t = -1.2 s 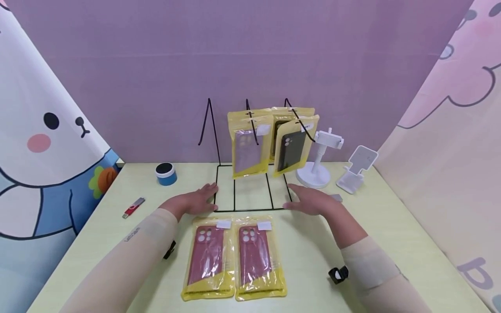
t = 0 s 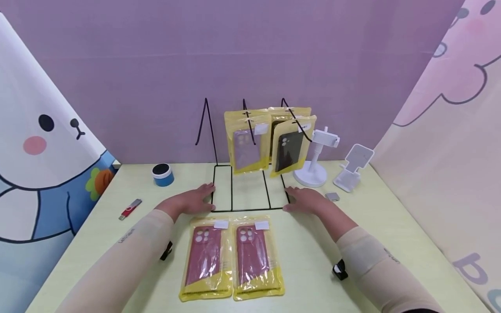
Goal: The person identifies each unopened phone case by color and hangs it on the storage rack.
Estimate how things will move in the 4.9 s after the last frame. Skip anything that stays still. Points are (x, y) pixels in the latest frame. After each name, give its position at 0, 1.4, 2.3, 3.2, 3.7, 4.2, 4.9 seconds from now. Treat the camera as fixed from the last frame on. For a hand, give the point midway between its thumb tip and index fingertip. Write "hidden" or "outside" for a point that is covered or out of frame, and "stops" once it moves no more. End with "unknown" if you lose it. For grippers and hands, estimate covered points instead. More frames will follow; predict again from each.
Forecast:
red phone case in yellow pouch: (256, 258) (256, 258) (258, 244) (238, 193) (210, 177) (204, 170) (204, 156)
left hand: (214, 196) (241, 221) (248, 203) (218, 173) (188, 149) (184, 144) (185, 130)

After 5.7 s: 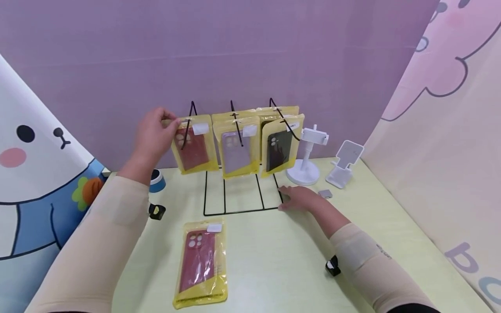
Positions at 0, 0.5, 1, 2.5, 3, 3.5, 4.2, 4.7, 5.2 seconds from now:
red phone case in yellow pouch: (201, 263) (201, 263) (201, 263) (201, 263) (203, 265) (203, 261) (200, 245) (201, 212) (197, 179)
left hand: (175, 120) (177, 116) (175, 114) (192, 225) (190, 230) (188, 225) (184, 207) (179, 188) (168, 157)

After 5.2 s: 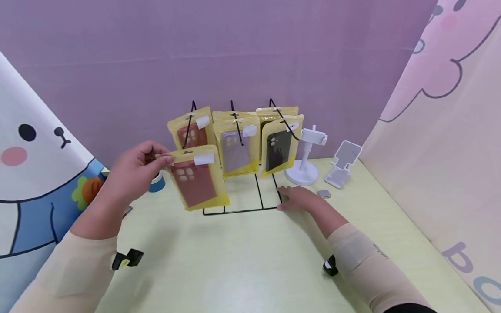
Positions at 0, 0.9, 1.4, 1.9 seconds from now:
red phone case in yellow pouch: (198, 178) (195, 165) (195, 155) hidden
left hand: (168, 157) (167, 143) (168, 133) unknown

